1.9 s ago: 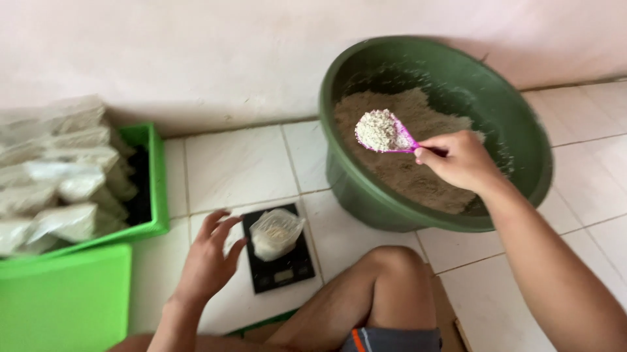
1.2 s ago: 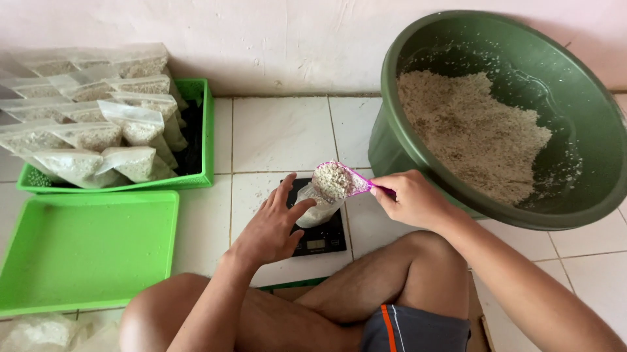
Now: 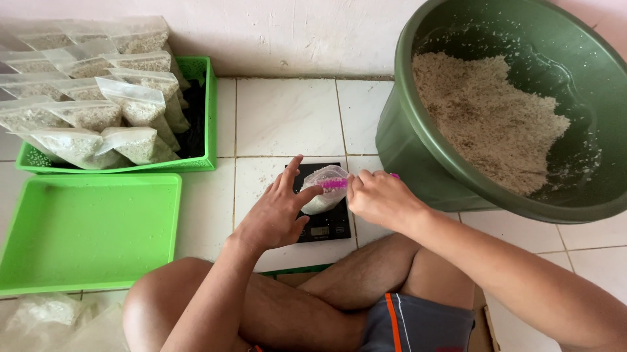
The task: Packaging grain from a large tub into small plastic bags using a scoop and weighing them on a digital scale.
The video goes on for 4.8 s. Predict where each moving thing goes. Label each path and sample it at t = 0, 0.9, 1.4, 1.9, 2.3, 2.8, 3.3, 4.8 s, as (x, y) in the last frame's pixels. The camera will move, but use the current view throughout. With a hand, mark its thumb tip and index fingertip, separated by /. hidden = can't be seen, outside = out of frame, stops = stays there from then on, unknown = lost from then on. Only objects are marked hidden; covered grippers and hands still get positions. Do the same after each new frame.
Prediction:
purple plastic scoop: (336, 183) (461, 91) (469, 96) (439, 111) (466, 103) (486, 88) (467, 87) (333, 174)
left hand: (304, 219)/(319, 189) (271, 190)/(276, 163) (260, 196)/(256, 173) (266, 200)/(264, 178) (266, 203)/(262, 179) (273, 203)/(270, 182) (279, 189)/(280, 165) (294, 184)/(295, 164)
right hand: (360, 185)/(354, 180) (495, 119)/(491, 119) (496, 114)/(494, 113) (452, 124)/(443, 131) (484, 116)/(478, 115) (504, 106)/(497, 110) (497, 113)/(491, 117) (362, 176)/(353, 168)

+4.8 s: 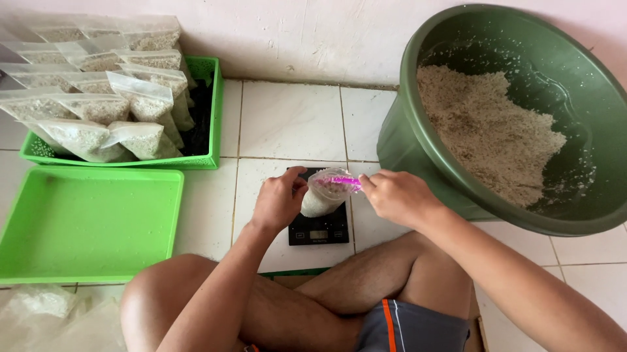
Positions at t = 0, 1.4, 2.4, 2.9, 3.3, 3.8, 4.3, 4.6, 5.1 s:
purple plastic scoop: (342, 182) (502, 72) (456, 108) (478, 103) (496, 96) (503, 120) (503, 116) (422, 137) (358, 171)
left hand: (303, 190)/(304, 170) (272, 211)/(258, 189) (266, 219)/(255, 200) (270, 221)/(256, 197) (272, 221)/(259, 198) (273, 226)/(262, 200) (283, 213)/(276, 180) (306, 209)/(314, 179) (305, 216)/(316, 182)
right hand: (371, 186)/(362, 177) (533, 106)/(531, 98) (470, 120)/(464, 124) (494, 120)/(490, 121) (508, 114)/(502, 119) (519, 139)/(513, 146) (527, 144)/(522, 142) (451, 162)/(446, 156) (384, 179)/(376, 174)

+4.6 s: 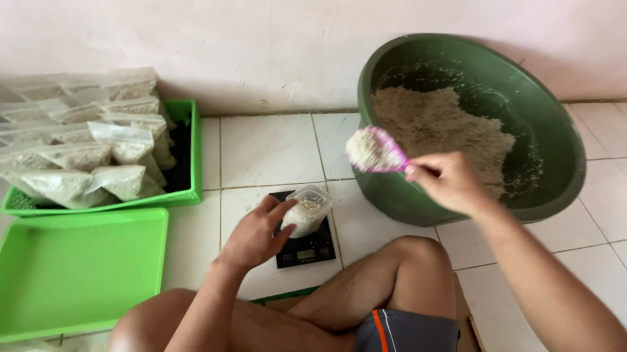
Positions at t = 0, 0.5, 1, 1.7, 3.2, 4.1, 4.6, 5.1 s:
purple plastic scoop: (384, 154) (333, 190) (326, 196) (360, 174) (398, 128) (444, 107) (452, 131) (454, 128)
left hand: (290, 229)/(295, 201) (290, 236)/(298, 204) (291, 236)/(297, 208) (286, 235)/(296, 201) (265, 214)/(254, 207) (264, 217)/(256, 208) (267, 221)/(261, 209) (269, 224)/(265, 208)
right hand: (411, 173)/(407, 168) (357, 194)/(349, 191) (354, 195)/(347, 189) (394, 175)/(389, 168) (410, 137)/(406, 145) (459, 122)/(455, 129) (470, 148)/(467, 153) (473, 150)/(472, 146)

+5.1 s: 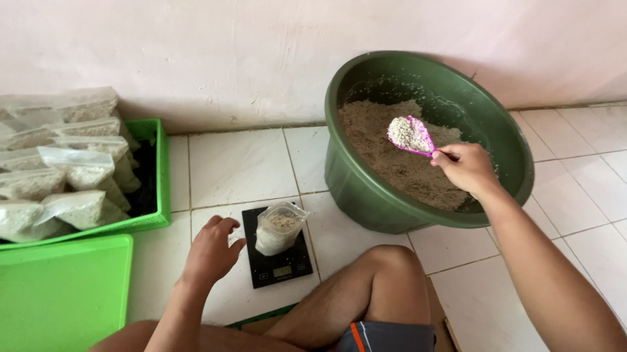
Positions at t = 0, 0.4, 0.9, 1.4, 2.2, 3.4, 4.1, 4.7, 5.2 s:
purple plastic scoop: (416, 139) (341, 173) (301, 202) (287, 214) (390, 141) (383, 127) (390, 125) (422, 139) (423, 144)
left hand: (242, 244)/(236, 228) (247, 236)/(241, 206) (252, 232)/(249, 204) (251, 231)/(253, 213) (247, 229)/(248, 219) (234, 246)/(236, 239) (237, 242)/(237, 236) (239, 247)/(240, 240) (239, 248)/(240, 241)
right hand: (434, 159)/(434, 155) (367, 189)/(361, 184) (326, 205)/(320, 200) (312, 211)/(308, 210) (420, 159)/(417, 147) (407, 138)/(401, 141) (410, 135)/(405, 140) (444, 154)/(440, 158) (446, 158)/(442, 161)

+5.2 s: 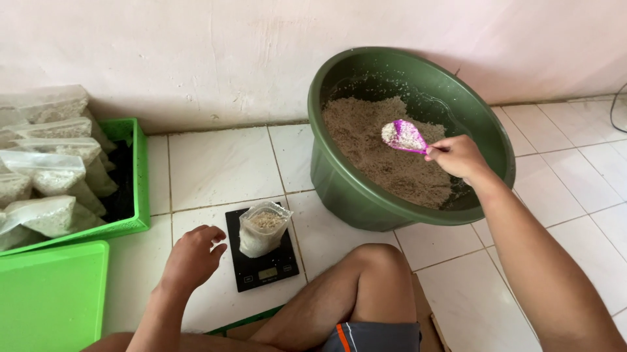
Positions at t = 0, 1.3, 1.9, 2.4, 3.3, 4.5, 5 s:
purple plastic scoop: (409, 139) (272, 206) (271, 210) (290, 188) hidden (377, 175) (377, 175)
left hand: (220, 248)/(222, 240) (231, 233)/(231, 229) (231, 234)/(230, 229) (232, 233)/(231, 228) (229, 231)/(232, 229) (235, 227)/(239, 224) (239, 223)/(238, 223)
right hand: (431, 153)/(427, 157) (312, 205)/(306, 201) (310, 207)/(307, 203) (329, 194)/(324, 188) (343, 184)/(340, 182) (283, 217)/(286, 220) (280, 219)/(284, 216)

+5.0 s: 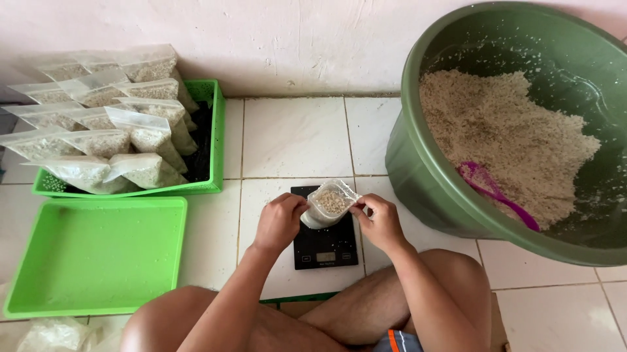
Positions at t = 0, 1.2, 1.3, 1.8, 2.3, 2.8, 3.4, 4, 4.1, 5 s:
small clear plastic bag of grain: (328, 203) (329, 201) (330, 205) (329, 204) (330, 204) (334, 202) (320, 208) (328, 202) (329, 202) (315, 210)
left hand: (306, 206)/(305, 205) (305, 207)/(307, 209) (305, 208)/(308, 211) (307, 209)/(306, 211) (307, 210)/(305, 210) (300, 208)/(298, 203) (288, 215)/(287, 198) (314, 204)/(313, 202) (310, 202)/(311, 202) (307, 203)/(307, 207)
right hand: (350, 208)/(355, 206) (351, 208)/(351, 210) (354, 210)/(352, 210) (350, 211)/(351, 213) (350, 210)/(352, 213) (362, 210)/(363, 205) (534, 171)/(541, 108) (363, 215)/(351, 201) (362, 211)/(355, 197) (326, 211)/(316, 193)

